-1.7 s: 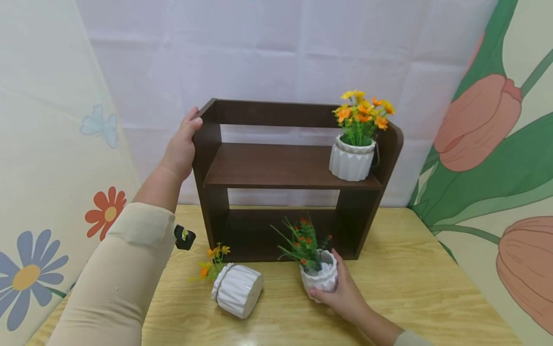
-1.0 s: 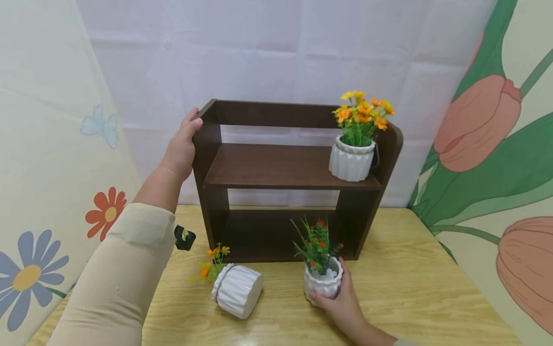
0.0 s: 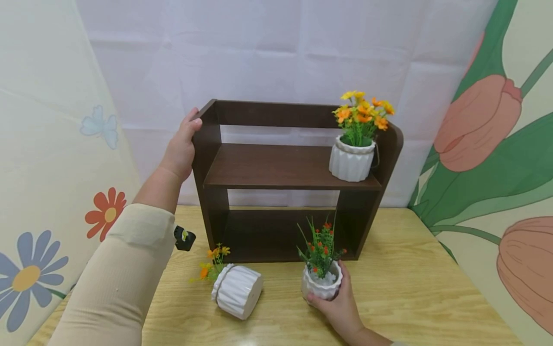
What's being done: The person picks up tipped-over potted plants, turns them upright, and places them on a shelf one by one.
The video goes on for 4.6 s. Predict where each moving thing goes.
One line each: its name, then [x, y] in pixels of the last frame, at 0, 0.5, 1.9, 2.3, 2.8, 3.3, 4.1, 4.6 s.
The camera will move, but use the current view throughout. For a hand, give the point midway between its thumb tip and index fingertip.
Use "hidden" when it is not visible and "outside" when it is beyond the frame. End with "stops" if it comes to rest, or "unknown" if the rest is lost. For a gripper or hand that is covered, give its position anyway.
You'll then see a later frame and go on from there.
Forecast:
white pot with green grass and small red flowers: [321, 284] [321, 284] [318, 261] [319, 253] [319, 239] [319, 220] [314, 191] [308, 171]
right hand: [314, 278] [314, 278] [310, 254] [312, 245] [312, 230] [313, 210] [308, 179] [300, 159]

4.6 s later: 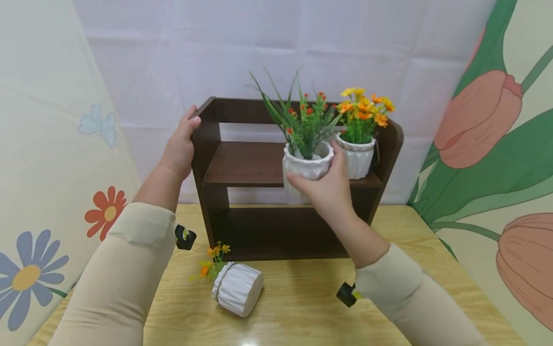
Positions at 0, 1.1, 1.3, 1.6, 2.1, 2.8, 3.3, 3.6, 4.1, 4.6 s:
white pot with green grass and small red flowers: [308, 169] [303, 153] stops
right hand: [300, 157] [296, 140] stops

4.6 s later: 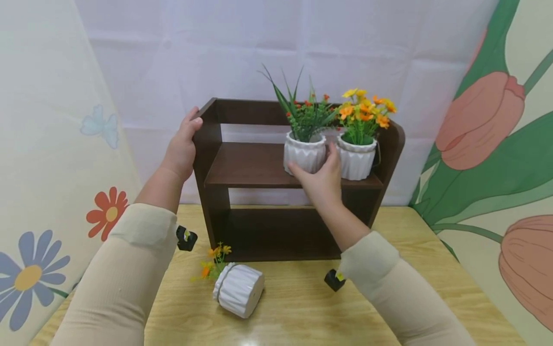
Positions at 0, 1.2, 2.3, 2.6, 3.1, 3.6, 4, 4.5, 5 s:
right hand: [301, 152] [284, 187] [241, 234] [233, 246] unknown

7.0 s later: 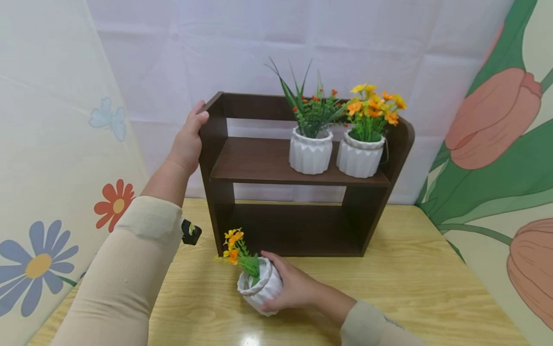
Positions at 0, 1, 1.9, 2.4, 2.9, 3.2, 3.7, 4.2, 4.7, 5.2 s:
white pot with yellow and orange flowers: [261, 286] [269, 286] [267, 283] [266, 283] [267, 284] [268, 284] [269, 284] [269, 284] [269, 277] [268, 252]
right hand: [253, 277] [262, 277] [260, 275] [260, 276] [261, 278] [261, 278] [262, 278] [262, 278] [262, 272] [261, 248]

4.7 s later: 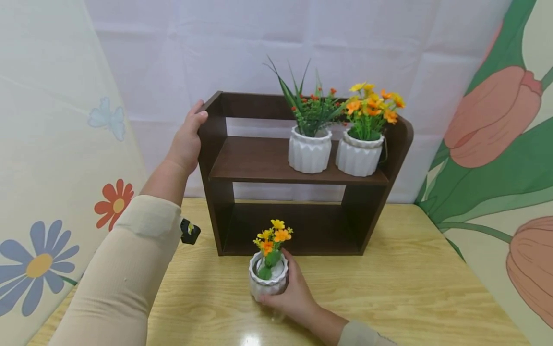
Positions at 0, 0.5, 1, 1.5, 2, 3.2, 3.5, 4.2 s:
white pot with yellow and orange flowers: [269, 276] [267, 251] [265, 227] [262, 201] [259, 180] [251, 151] [249, 148] [253, 146]
right hand: [261, 271] [260, 247] [257, 223] [254, 197] [251, 175] [243, 141] [241, 138] [246, 137]

